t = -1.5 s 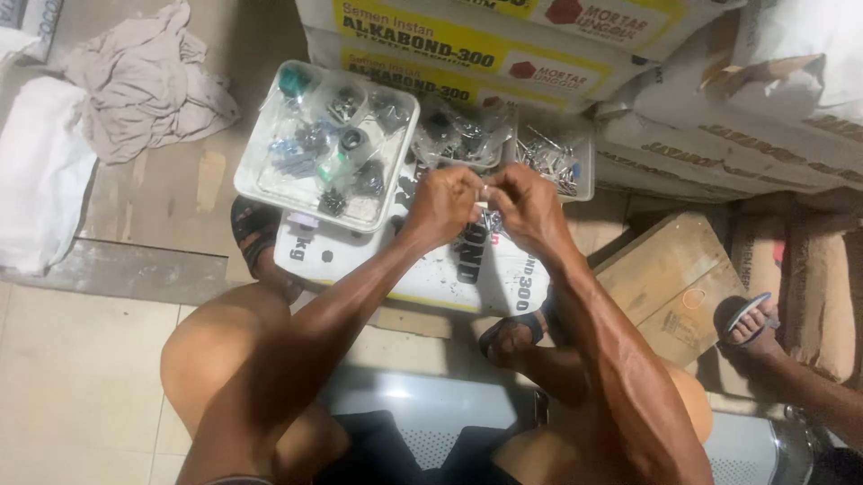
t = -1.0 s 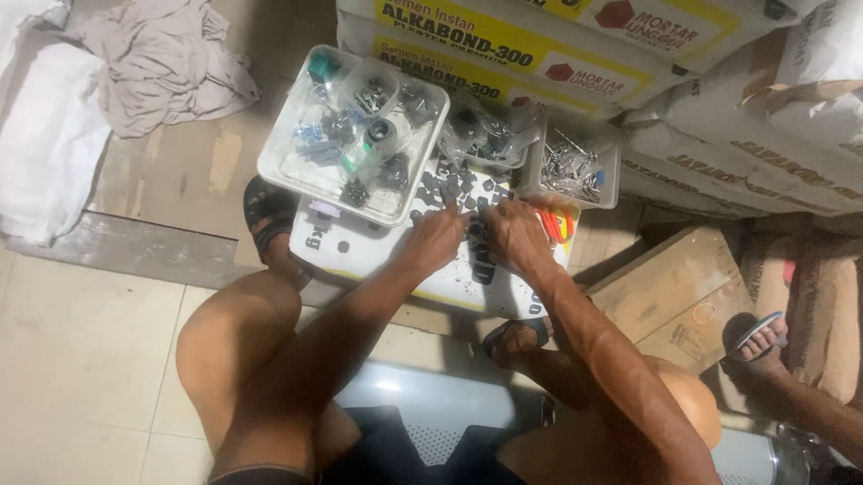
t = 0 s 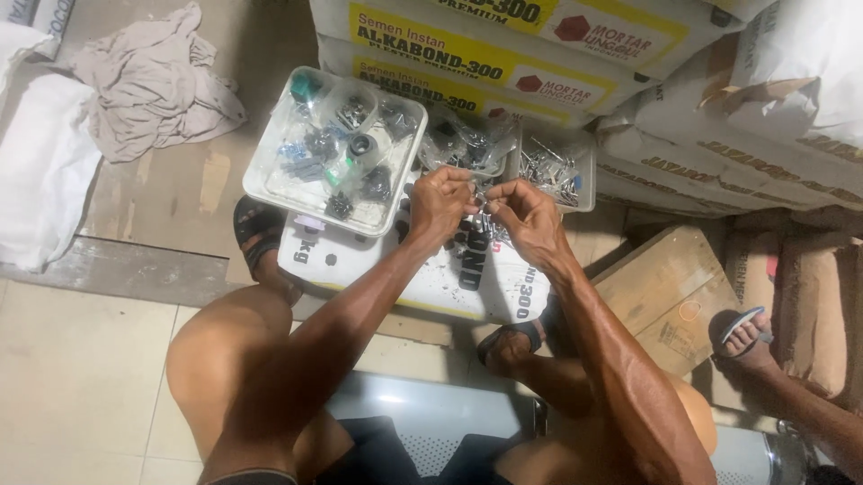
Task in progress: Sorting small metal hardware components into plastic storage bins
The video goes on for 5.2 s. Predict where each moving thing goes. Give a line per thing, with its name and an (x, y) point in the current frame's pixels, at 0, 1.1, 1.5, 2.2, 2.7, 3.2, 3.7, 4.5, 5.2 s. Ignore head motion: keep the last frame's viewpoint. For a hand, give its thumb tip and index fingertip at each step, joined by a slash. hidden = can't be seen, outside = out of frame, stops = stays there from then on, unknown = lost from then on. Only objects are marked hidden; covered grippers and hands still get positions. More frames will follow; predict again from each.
left hand: (468, 189)/(471, 177) (451, 237)/(452, 233) (447, 242)/(447, 247) (454, 236)/(452, 244) (473, 218)/(477, 205) (474, 252)/(471, 224) (464, 214)/(465, 207) (470, 211)/(472, 205) (479, 208)/(489, 204)
right hand: (492, 206)/(487, 192) (501, 236)/(498, 232) (507, 235)/(504, 233) (503, 237)/(501, 229) (509, 235)/(507, 232) (521, 236)/(512, 221) (507, 220)/(503, 219) (494, 223)/(489, 223) (495, 212)/(492, 194)

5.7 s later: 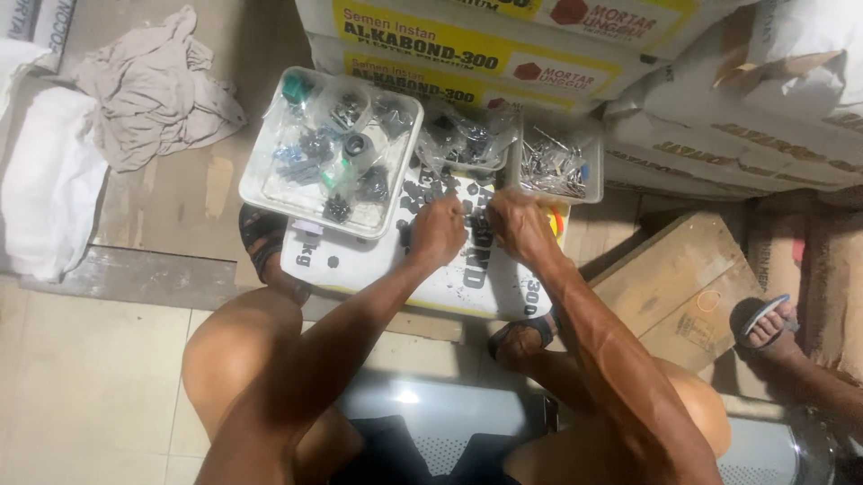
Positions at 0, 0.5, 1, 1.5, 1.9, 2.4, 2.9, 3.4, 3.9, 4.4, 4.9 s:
small metal fastener: hidden hidden hidden (499, 222) (497, 214) (490, 218) (491, 207) (489, 202) (478, 211) (483, 216) hidden
left hand: (461, 221)/(464, 222) (445, 234)/(448, 235) (441, 229)/(445, 231) (456, 225)/(457, 218) (469, 211)/(466, 202) (473, 217)/(472, 209) (479, 211)/(482, 204) (480, 200)/(480, 193) (476, 203)/(480, 201) (472, 221)/(476, 221) (439, 237)/(439, 231)
right hand: (492, 222)/(492, 217) (524, 239)/(521, 234) (508, 240)/(509, 229) (498, 228)/(498, 230) (496, 218)/(499, 215) (490, 222)/(494, 218) (493, 217)/(492, 211) (495, 211)/(497, 207) (484, 220)/(481, 214) (489, 223)/(488, 219) (513, 246)/(510, 224)

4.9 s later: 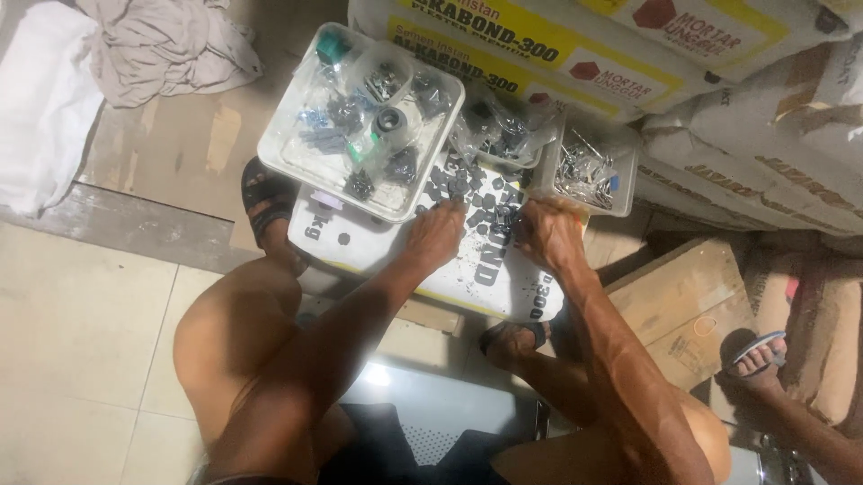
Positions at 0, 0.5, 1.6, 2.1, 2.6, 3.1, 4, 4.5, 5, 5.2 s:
small metal fastener: hidden hidden hidden hidden hidden hidden (525, 223) (497, 218) (497, 227) (508, 227)
left hand: (457, 226)/(458, 219) (459, 226)/(461, 227) (492, 186)/(487, 179) (492, 188)/(492, 184) (514, 197)/(520, 192) (455, 230)/(454, 231) (470, 215)/(472, 220) (473, 205)/(480, 196) (481, 201)/(489, 196) (486, 202)/(492, 201)
right hand: (526, 245)/(527, 222) (530, 240)/(532, 223) (520, 214)/(523, 199) (510, 218)/(513, 205) (518, 205)/(522, 194) (536, 228)/(533, 219) (527, 234)/(524, 225) (504, 226)/(498, 210) (504, 232)/(501, 224) (517, 229)/(516, 223)

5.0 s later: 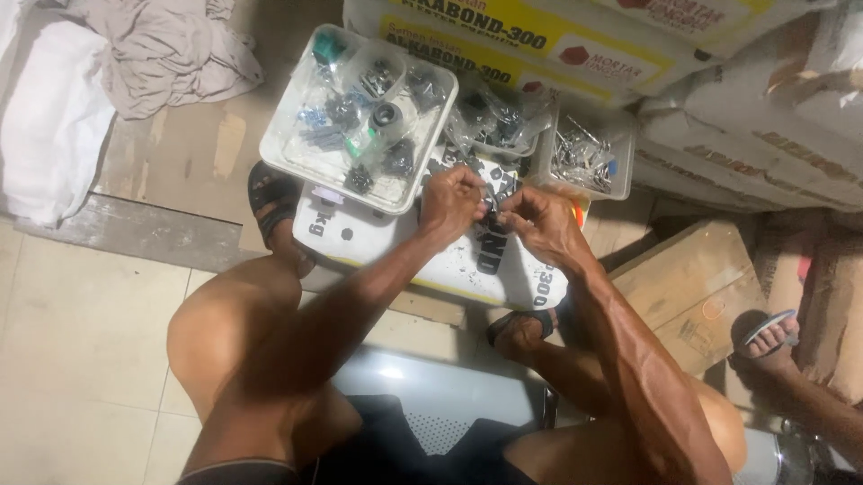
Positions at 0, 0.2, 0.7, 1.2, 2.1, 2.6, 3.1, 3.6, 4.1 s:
small metal fastener: hidden hidden hidden hidden hidden (520, 203) (494, 213) (491, 214) (497, 207)
left hand: (479, 189)/(486, 183) (485, 190)/(490, 188) (494, 199)/(504, 199) (458, 201)/(461, 205) (459, 188)/(463, 194) (471, 199)/(470, 205) (462, 211)/(468, 209) (471, 204)/(474, 200) (487, 206)/(498, 207)
right hand: (503, 218)/(499, 210) (515, 215)/(514, 209) (506, 213)/(509, 205) (519, 213)/(526, 215) (534, 238)/(530, 225) (521, 207)/(514, 198) (501, 214)/(491, 204) (497, 214)/(489, 211) (501, 215)/(497, 191)

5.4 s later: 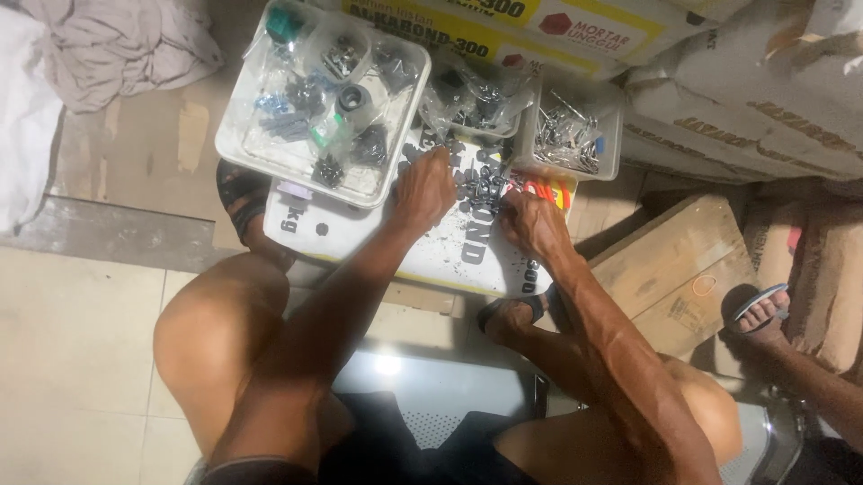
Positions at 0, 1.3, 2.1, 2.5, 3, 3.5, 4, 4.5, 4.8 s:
small metal fastener: hidden hidden hidden hidden hidden hidden (521, 211) (490, 199) (495, 186)
left hand: (444, 174)/(445, 173) (468, 188)/(477, 177) (487, 186)/(497, 180) (456, 180)/(460, 174) (455, 204)/(455, 206) (490, 180)/(500, 177) (472, 172)/(477, 160) (477, 178)/(484, 171) (483, 183)/(494, 185)
right hand: (506, 224)/(508, 216) (499, 206)/(495, 172) (497, 198)/(500, 176) (487, 192)/(492, 191) (489, 228)/(492, 222) (479, 222)/(483, 218) (528, 226)/(529, 209) (502, 208)/(500, 190) (496, 191)/(507, 156)

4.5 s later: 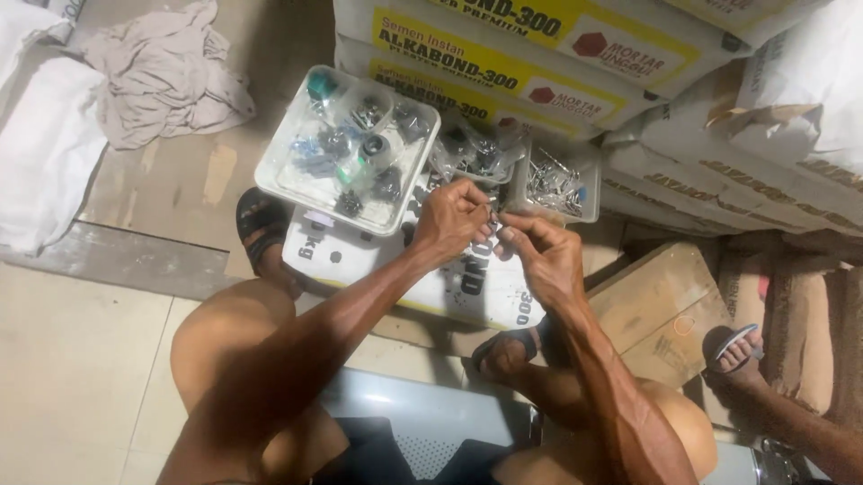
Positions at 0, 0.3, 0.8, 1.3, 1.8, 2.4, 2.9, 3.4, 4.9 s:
small metal fastener: hidden hidden hidden hidden hidden (511, 229) (503, 231) (502, 226) (489, 206)
left hand: (484, 208)/(490, 203) (489, 214)/(498, 215) (444, 234)/(445, 235) (447, 231)/(445, 240) (447, 230)/(444, 238) (442, 226)/(440, 230) (435, 227)/(433, 229) (450, 228)/(451, 226) (478, 197)/(482, 194)
right hand: (506, 231)/(505, 216) (501, 218)/(509, 191) (488, 224)/(497, 228) (506, 255)/(507, 245) (496, 248)/(505, 249) (498, 231)/(495, 231) (489, 234)/(488, 232) (492, 231)/(487, 231) (494, 220)/(493, 198)

